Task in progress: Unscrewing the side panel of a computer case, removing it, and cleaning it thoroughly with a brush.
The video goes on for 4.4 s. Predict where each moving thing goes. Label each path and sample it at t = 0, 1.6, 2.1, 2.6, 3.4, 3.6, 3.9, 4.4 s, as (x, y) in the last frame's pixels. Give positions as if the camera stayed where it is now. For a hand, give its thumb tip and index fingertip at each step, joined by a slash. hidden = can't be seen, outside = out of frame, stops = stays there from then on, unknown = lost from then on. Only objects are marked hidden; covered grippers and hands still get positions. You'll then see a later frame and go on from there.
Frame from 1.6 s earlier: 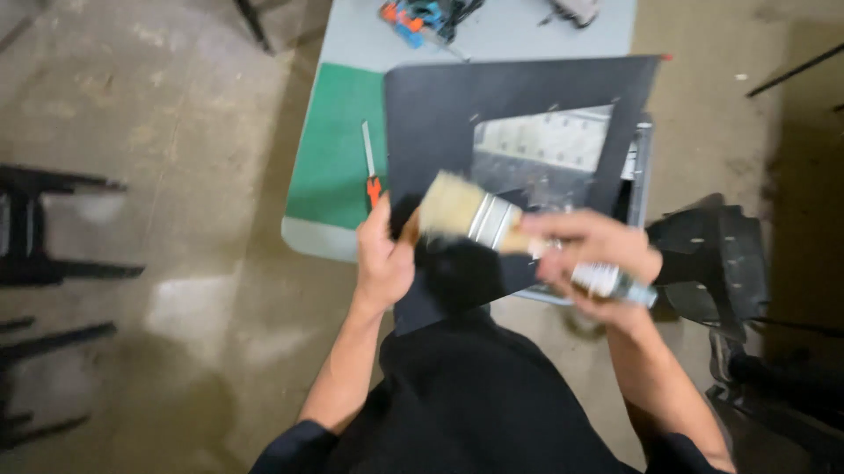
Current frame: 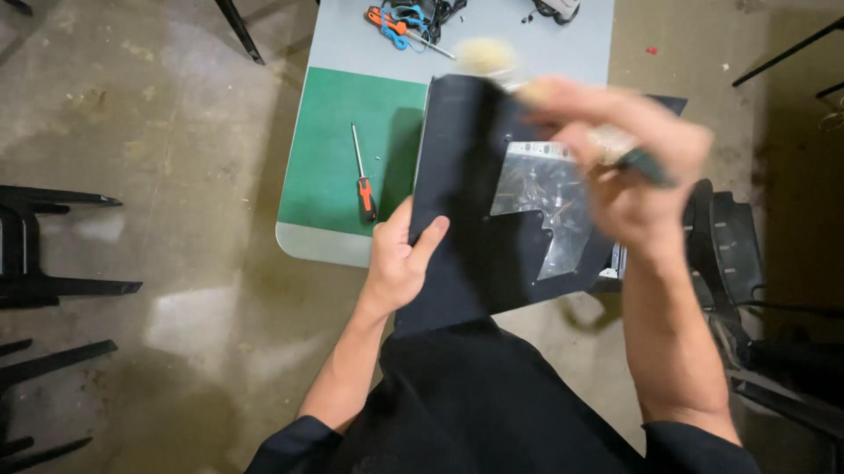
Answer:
black computer side panel with clear window: (527, 195) (536, 205) (529, 177) (551, 154) (580, 153) (559, 137) (544, 117) (541, 98)
wooden paintbrush with green handle tip: (567, 116) (595, 178) (715, 151) (516, 304) (502, 291) (555, 239) (550, 277) (627, 254)
left hand: (441, 218)/(442, 199) (437, 220)/(440, 200) (408, 190)/(413, 167) (416, 170)/(419, 153) (425, 151)/(431, 128) (414, 142)/(425, 116) (397, 130)/(409, 137) (373, 108)/(378, 80)
right hand: (566, 135)/(554, 104) (647, 187)/(626, 183) (629, 212)/(606, 203) (538, 237)/(529, 219) (512, 308)/(500, 298) (540, 281)/(534, 265) (575, 292)/(566, 271) (644, 268)/(628, 247)

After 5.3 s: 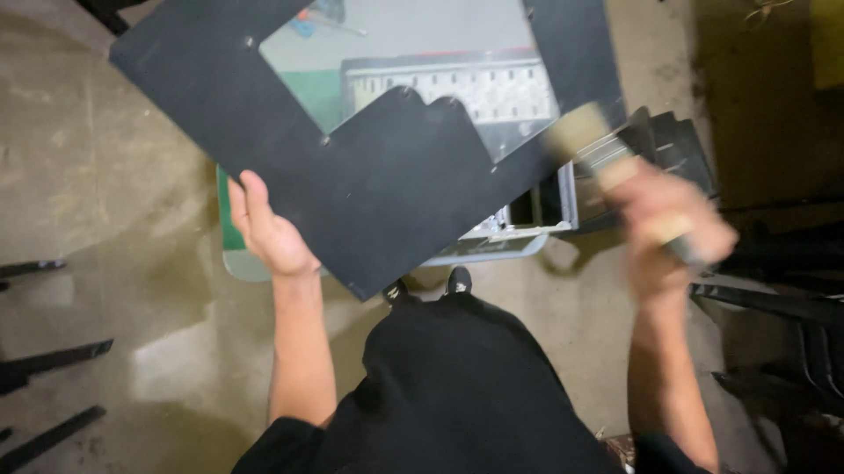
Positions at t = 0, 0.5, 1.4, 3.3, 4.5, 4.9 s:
black computer side panel with clear window: (389, 99) (386, 105) (418, 177) (329, 90) (462, 120) (516, 126)
wooden paintbrush with green handle tip: (630, 187) (669, 170) (631, 119) (490, 210) (413, 151) (406, 223)
left hand: (245, 176)/(241, 144) (249, 183)/(243, 148) (271, 205)/(282, 177) (314, 191)/(281, 160) (408, 230)/(406, 226) (437, 242)/(423, 243)
right hand: (640, 211)/(612, 207) (657, 209)/(632, 212) (614, 158)/(608, 140) (507, 250)/(501, 237) (444, 222)/(408, 180) (435, 241)/(416, 198)

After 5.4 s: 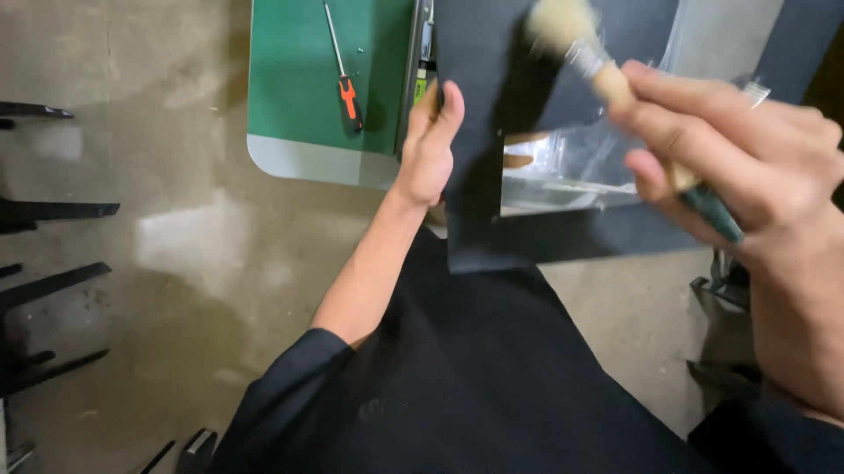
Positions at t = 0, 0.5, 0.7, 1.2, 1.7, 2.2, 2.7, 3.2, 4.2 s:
black computer side panel with clear window: (593, 86) (575, 78) (574, 62) (521, 35) (483, 15) outside (467, 113) (474, 130) (460, 123)
wooden paintbrush with green handle tip: (633, 116) (590, 210) (545, 267) (564, 224) (711, 153) (729, 170) (702, 120) (681, 153) (647, 207)
left hand: (453, 85)/(454, 113) (459, 41)/(476, 8) (445, 29)/outside (370, 27)/(376, 17) (356, 31)/(395, 20) (369, 78)/(353, 50) (356, 119)/(357, 80) (371, 138)/(375, 100) (365, 144)/(364, 113)
right hand: (614, 193)/(605, 149) (582, 274)/(564, 238) (561, 284)/(540, 266) (605, 226)/(581, 216) (690, 197)/(667, 198) (728, 191)/(704, 178) (700, 157)/(676, 144) unknown

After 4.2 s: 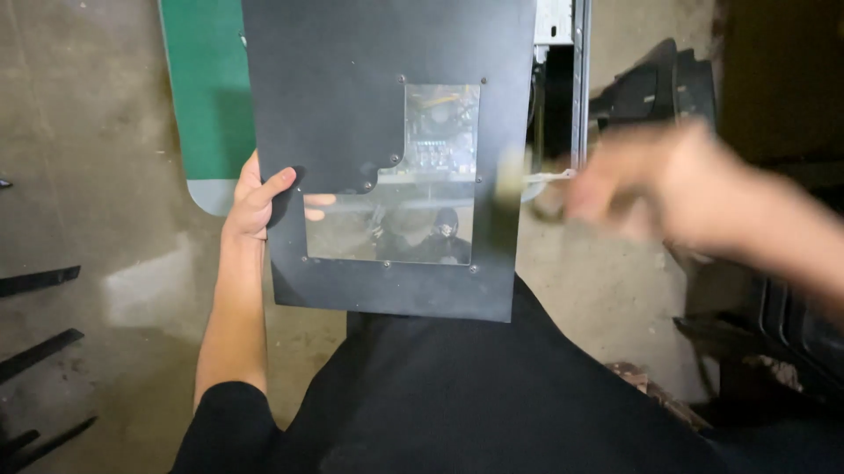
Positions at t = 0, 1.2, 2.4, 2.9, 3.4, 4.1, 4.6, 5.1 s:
black computer side panel with clear window: (392, 132) (451, 124) (441, 128) (425, 120) (369, 142) (369, 155) (357, 165) (362, 170)
wooden paintbrush with green handle tip: (574, 191) (439, 95) (469, 280) (624, 92) (594, 141) (514, 339) (505, 375) (494, 371)
left hand: (296, 170)/(293, 138) (395, 197)/(370, 139) (338, 155)/(342, 119) (306, 134)/(297, 111) (274, 158)/(286, 129) (281, 174)/(282, 142) (280, 187)/(282, 158) (279, 191)/(280, 169)
right hand: (595, 189)/(586, 203) (450, 121)/(440, 106) (512, 262)/(501, 273) (623, 167)/(596, 123) (633, 194)/(573, 148) (553, 326)/(531, 326) (504, 369)/(498, 363) (504, 377)/(482, 351)

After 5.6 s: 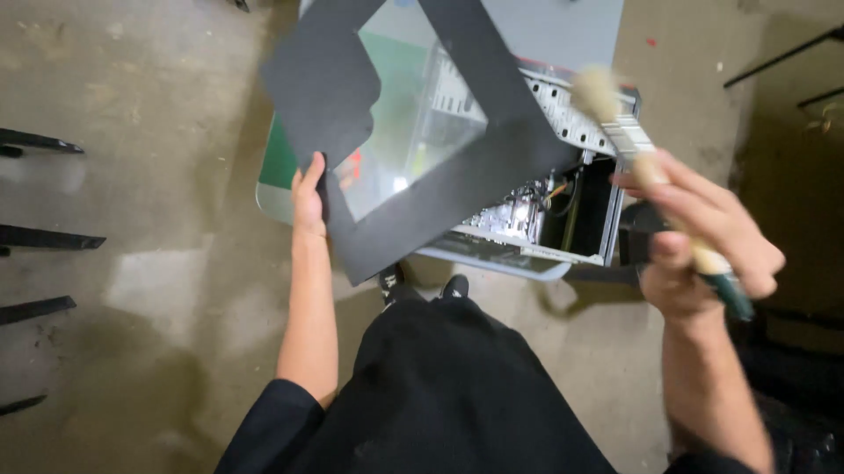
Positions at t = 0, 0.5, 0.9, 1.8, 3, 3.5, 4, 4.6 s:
black computer side panel with clear window: (402, 105) (454, 76) (457, 84) (532, 101) (587, 131) (559, 71) (529, 66) (502, 60)
wooden paintbrush with green handle tip: (659, 191) (497, 301) (563, 250) outside (807, 248) (811, 241) (750, 170) (596, 219)
left hand: (322, 155)/(326, 155) (361, 130)/(361, 135) (375, 126)/(383, 138) (448, 120)/(442, 135) (441, 193)/(438, 167) (441, 159)/(430, 142) (440, 148)/(432, 133) (444, 152)/(431, 141)
right hand: (660, 239)/(654, 184) (561, 313)/(551, 308) (541, 331)/(541, 321) (757, 281)/(749, 252) (794, 235)/(758, 221) (838, 322)/(798, 248) (634, 281)/(621, 240) (579, 292)/(570, 262)

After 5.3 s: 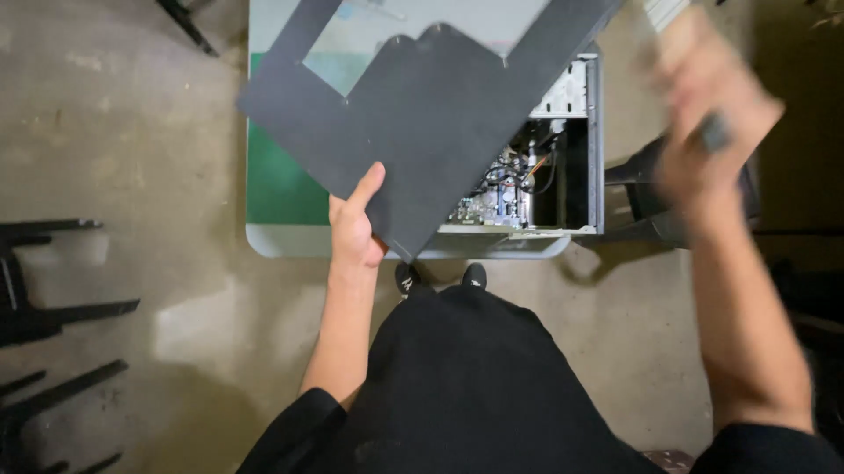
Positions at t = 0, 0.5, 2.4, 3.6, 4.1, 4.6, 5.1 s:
black computer side panel with clear window: (422, 59) (434, 49) (435, 83) (358, 111) (372, 113) (400, 129) (368, 109)
wooden paintbrush with green handle tip: (686, 53) (556, 214) (634, 158) (529, 33) (336, 225) (394, 153) (490, 162)
left hand: (384, 158)/(361, 142) (450, 195)/(413, 162) (371, 164)/(366, 129) (377, 248)/(368, 207) (381, 259)/(383, 226) (362, 253)/(362, 209) (288, 219)/(324, 172)
right hand: (739, 47)/(703, 45) (547, 189)/(537, 170) (613, 230)/(591, 193) (491, 90)/(496, 104) (384, 210)/(372, 222) (462, 223)/(423, 235) (518, 215)/(510, 210)

